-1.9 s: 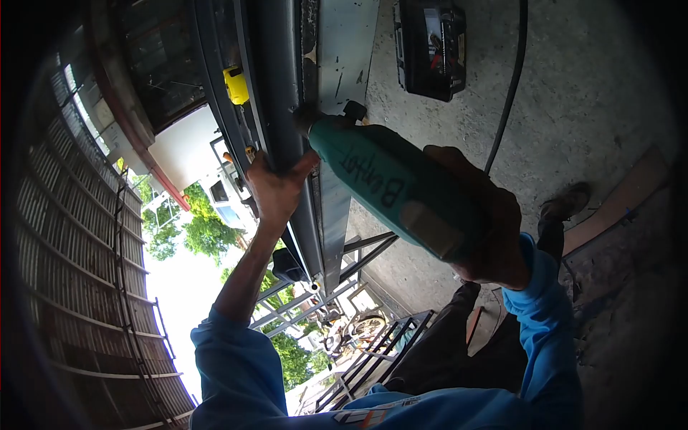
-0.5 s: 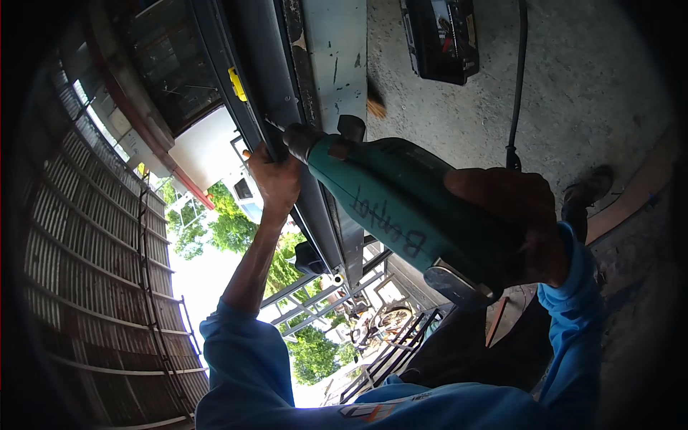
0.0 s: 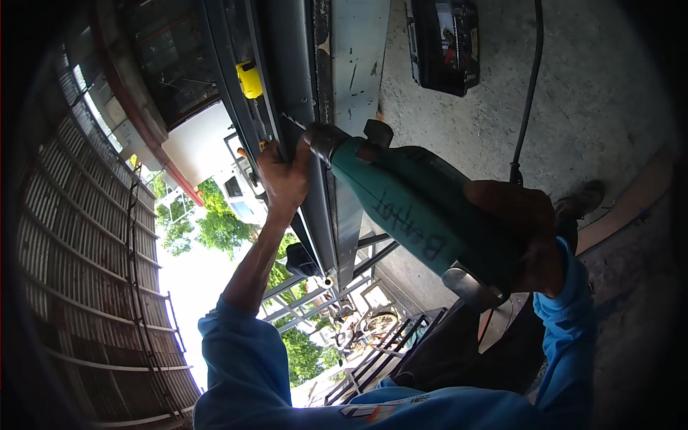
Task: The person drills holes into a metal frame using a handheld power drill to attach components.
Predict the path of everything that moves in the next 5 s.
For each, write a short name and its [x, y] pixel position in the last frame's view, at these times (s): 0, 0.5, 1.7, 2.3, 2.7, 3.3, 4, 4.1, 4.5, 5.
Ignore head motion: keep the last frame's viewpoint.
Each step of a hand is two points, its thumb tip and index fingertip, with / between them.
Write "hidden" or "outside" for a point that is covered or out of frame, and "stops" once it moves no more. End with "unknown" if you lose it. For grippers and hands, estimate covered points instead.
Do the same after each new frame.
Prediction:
green corded power drill: [425, 210] [424, 210] [382, 204] [379, 216] [365, 233] [369, 226] hidden hidden hidden hidden
left hand: [306, 137]/[292, 159] [297, 135]/[295, 161] [319, 155]/[306, 156] [333, 148]/[316, 150] [329, 152]/[314, 146] [324, 149]/[311, 140] [328, 142]/[312, 152] [326, 117]/[301, 118] unknown
right hand: [455, 294]/[462, 196] [462, 288]/[462, 192] [429, 272]/[407, 180] [398, 253]/[362, 246] [389, 303]/[358, 234] [404, 269]/[376, 214] unknown

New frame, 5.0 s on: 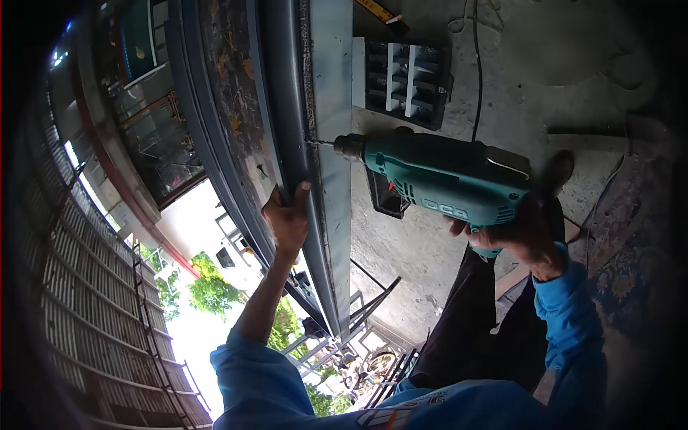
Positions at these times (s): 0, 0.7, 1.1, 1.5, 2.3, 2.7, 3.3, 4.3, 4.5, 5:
green corded power drill: [451, 181] [425, 196] [435, 191] [435, 188] [382, 210] [410, 173] [402, 211] [384, 208] [403, 198] [440, 214]
left hand: [305, 177]/[295, 189] [326, 188]/[300, 192] [325, 188]/[301, 196] [325, 188]/[303, 196] [324, 188]/[303, 188] [325, 184]/[304, 184] [322, 184]/[302, 186] [327, 182]/[305, 183] [326, 177]/[303, 180] [299, 168]/[297, 182]
right hand: [468, 238]/[458, 165] [454, 254]/[443, 173] [454, 252]/[457, 178] [452, 243]/[460, 185] [398, 269]/[399, 194] [433, 242]/[421, 177] [403, 273]/[413, 219] [379, 278]/[390, 218] [404, 273]/[411, 208] [448, 270]/[454, 209]

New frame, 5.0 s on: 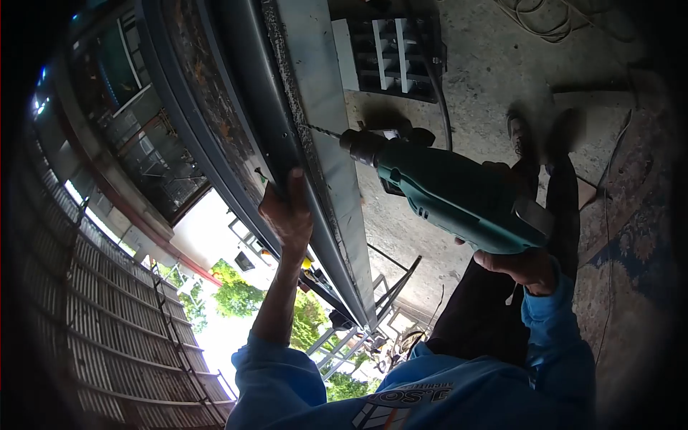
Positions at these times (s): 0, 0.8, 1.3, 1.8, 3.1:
green corded power drill: [460, 199] [421, 205] [421, 200] [420, 170] [407, 167]
right hand: [477, 262]/[475, 190] [446, 245]/[433, 167] [468, 240]/[453, 166] [458, 217]/[411, 117] [434, 223]/[416, 155]

